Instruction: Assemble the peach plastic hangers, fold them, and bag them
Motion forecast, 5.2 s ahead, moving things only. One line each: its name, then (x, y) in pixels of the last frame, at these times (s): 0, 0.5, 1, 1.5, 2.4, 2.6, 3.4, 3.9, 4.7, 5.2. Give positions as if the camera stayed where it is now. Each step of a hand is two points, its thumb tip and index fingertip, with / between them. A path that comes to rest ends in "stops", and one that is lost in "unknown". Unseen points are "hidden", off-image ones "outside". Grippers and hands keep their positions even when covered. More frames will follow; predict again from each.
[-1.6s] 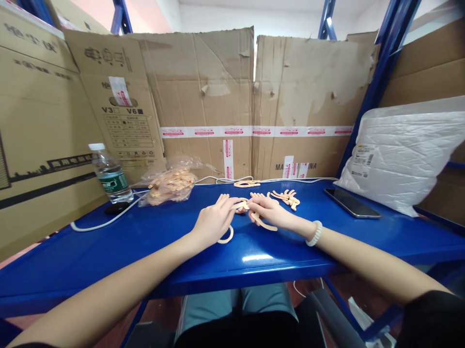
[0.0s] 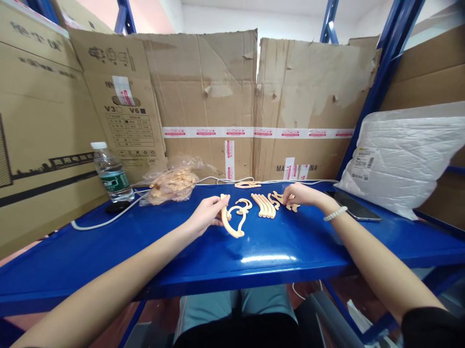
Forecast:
peach plastic hanger arm: (226, 221) (228, 221) (230, 220) (226, 216) (218, 207) (211, 197) stops
peach plastic hanger hook: (241, 216) (242, 213) (248, 222) (249, 220) (243, 204) (244, 192) stops
left hand: (233, 196)/(229, 206) (230, 194)/(223, 195) (246, 232)/(240, 231) (244, 228)/(237, 230) (219, 213)/(228, 212) (224, 214)/(231, 206) (224, 218)/(229, 202) (226, 211)/(229, 195) (237, 181)/(243, 181) (240, 182)/(238, 183)
right hand: (287, 200)/(282, 203) (241, 237)/(242, 234) (244, 238)/(247, 234) (243, 233)/(250, 233) (249, 203)/(243, 196) (272, 185)/(264, 182) (274, 194)/(270, 188) (260, 198)/(254, 185) (242, 198)/(236, 191) (250, 205)/(245, 210)

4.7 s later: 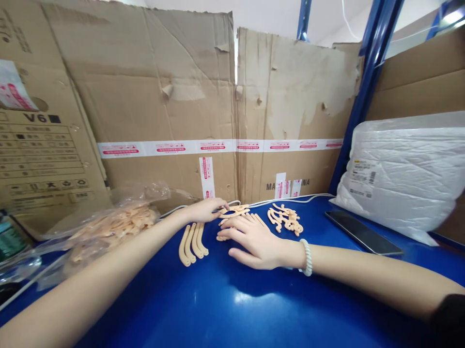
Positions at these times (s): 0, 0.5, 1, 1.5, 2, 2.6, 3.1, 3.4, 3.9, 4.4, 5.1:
peach folding hanger body: (235, 210) (233, 207) (239, 233) (235, 284) (231, 277) (232, 287) (212, 275) (225, 276) (219, 337) outside (209, 303)
small curved peach hanger clip: hidden hidden hidden hidden hidden hidden (270, 219) (270, 251) (277, 287) (297, 346) (296, 207)
left hand: (221, 214)/(228, 212) (224, 214)/(222, 214) (232, 262)/(229, 256) (238, 300)/(239, 287) (251, 319)/(230, 296) (235, 306)/(242, 284) (196, 265)/(194, 264) (234, 311)/(222, 298) (242, 316)/(250, 316) (243, 327)/(245, 339) (222, 278)/(227, 256)
right hand: (230, 257)/(219, 241) (245, 287)/(237, 294) (253, 233)/(249, 233) (243, 290)/(247, 281) (251, 267)/(246, 261) (243, 301)/(236, 279) (258, 252)/(256, 249) (250, 285)/(251, 266) (250, 313)/(244, 313) (260, 342)/(246, 341) (298, 215)/(295, 216)

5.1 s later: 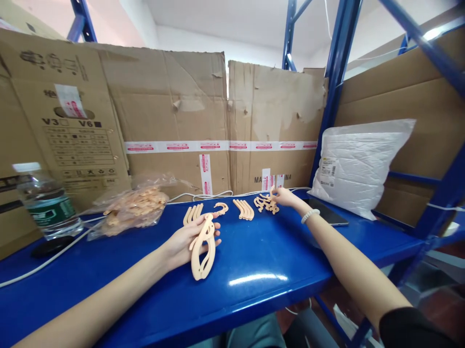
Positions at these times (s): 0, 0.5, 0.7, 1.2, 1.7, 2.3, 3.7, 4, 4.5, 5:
peach folding hanger body: (203, 248) (206, 244) (208, 243) (207, 231) (207, 238) (208, 237) (208, 225) (203, 231) (201, 244) (203, 244)
peach plastic hanger arm: hidden hidden hidden (245, 215) (238, 208) (237, 206) (230, 211) stops
small curved peach hanger clip: hidden hidden hidden hidden hidden hidden hidden (231, 227) (242, 249) (223, 247)
peach plastic hanger hook: hidden hidden hidden hidden (215, 238) (215, 239) (222, 246) (211, 252) (208, 263) (209, 269)
left hand: (211, 227)/(216, 216) (205, 217)/(212, 211) (207, 219)/(213, 215) (213, 222)/(214, 225) (210, 223)/(212, 231) (211, 225)/(214, 233) (213, 231)/(217, 224) (207, 231)/(213, 222) (213, 238)/(210, 240) (212, 238)/(209, 241)
right hand: (274, 199)/(272, 200) (222, 257)/(215, 252) (217, 264)/(216, 262) (224, 240)/(226, 243) (241, 211)/(236, 210) (237, 215)/(232, 214) (227, 228)/(218, 221) (226, 221)/(225, 224) (220, 234)/(222, 246) (218, 246)/(227, 257)

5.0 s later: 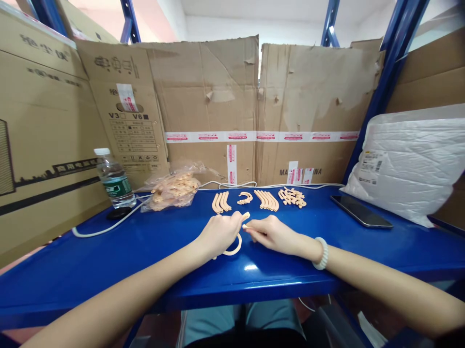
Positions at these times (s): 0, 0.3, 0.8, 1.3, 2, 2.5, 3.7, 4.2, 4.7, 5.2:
peach folding hanger body: (231, 225) (228, 217) (234, 221) (230, 221) (228, 221) (228, 223) (211, 203) (213, 198) stops
small curved peach hanger clip: (251, 229) (268, 225) (289, 193) hidden hidden hidden hidden hidden hidden hidden
peach plastic hanger hook: (236, 247) (229, 234) (247, 217) (241, 212) (253, 220) (252, 221) (246, 197) stops
left hand: (239, 221)/(236, 224) (235, 208)/(238, 217) (232, 208)/(234, 207) (230, 204)/(232, 206) (245, 229)/(241, 230) (244, 228)/(240, 232) (211, 210)/(215, 211) (227, 216)/(227, 200) (231, 220)/(232, 205) (231, 217)/(231, 202)
right hand: (247, 228)/(255, 239) (257, 207)/(253, 217) (290, 189)/(288, 195) (244, 236)/(238, 228) (246, 233)/(253, 229) (246, 236)/(250, 234) (250, 201)/(249, 202) (240, 199)/(238, 199) (278, 183)/(273, 182) (251, 220)/(253, 202)

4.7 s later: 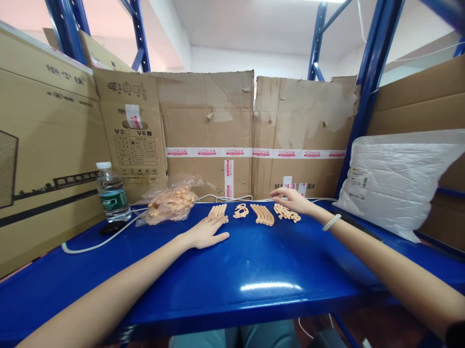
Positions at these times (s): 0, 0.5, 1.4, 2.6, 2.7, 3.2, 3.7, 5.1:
left hand: (228, 235)/(229, 219) (228, 231)/(228, 216) (228, 230)/(228, 215) (223, 219)/(228, 212) (222, 218)/(228, 211) (218, 219)/(224, 214) (212, 219)/(219, 216) (211, 224)/(217, 216)
right hand: (273, 198)/(269, 197) (248, 234)/(250, 216) (276, 215)/(271, 208) (289, 199)/(288, 203) (290, 198)/(289, 202) (288, 199)/(286, 202) (289, 201)/(287, 202) (245, 205)/(241, 206)

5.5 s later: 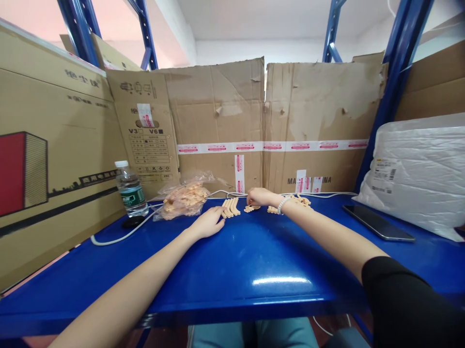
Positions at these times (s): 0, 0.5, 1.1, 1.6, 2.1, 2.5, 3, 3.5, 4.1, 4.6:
peach plastic hanger hook: (251, 204) (248, 195) (254, 191) (258, 203) (261, 211) (264, 207) (263, 211) stops
peach plastic hanger arm: (222, 210) (222, 210) (222, 210) (225, 205) (241, 218) (240, 214) (237, 219) (238, 219) (242, 227) (241, 227)
left hand: (223, 220)/(229, 212) (221, 218)/(226, 214) (224, 218)/(226, 217) (229, 205)/(230, 206) (245, 220)/(244, 214) (251, 221)/(242, 212) (252, 222)/(243, 221) (254, 224)/(244, 223) (257, 230)/(247, 231) (258, 232)/(247, 233)
right hand: (253, 204)/(249, 207) (250, 181)/(252, 185) (251, 188)/(251, 189) (258, 202)/(258, 200) (260, 219)/(263, 216) (260, 220)/(263, 216) (258, 218)/(259, 221) (259, 220)/(259, 222) (258, 226)/(260, 226) (258, 226)/(263, 229)

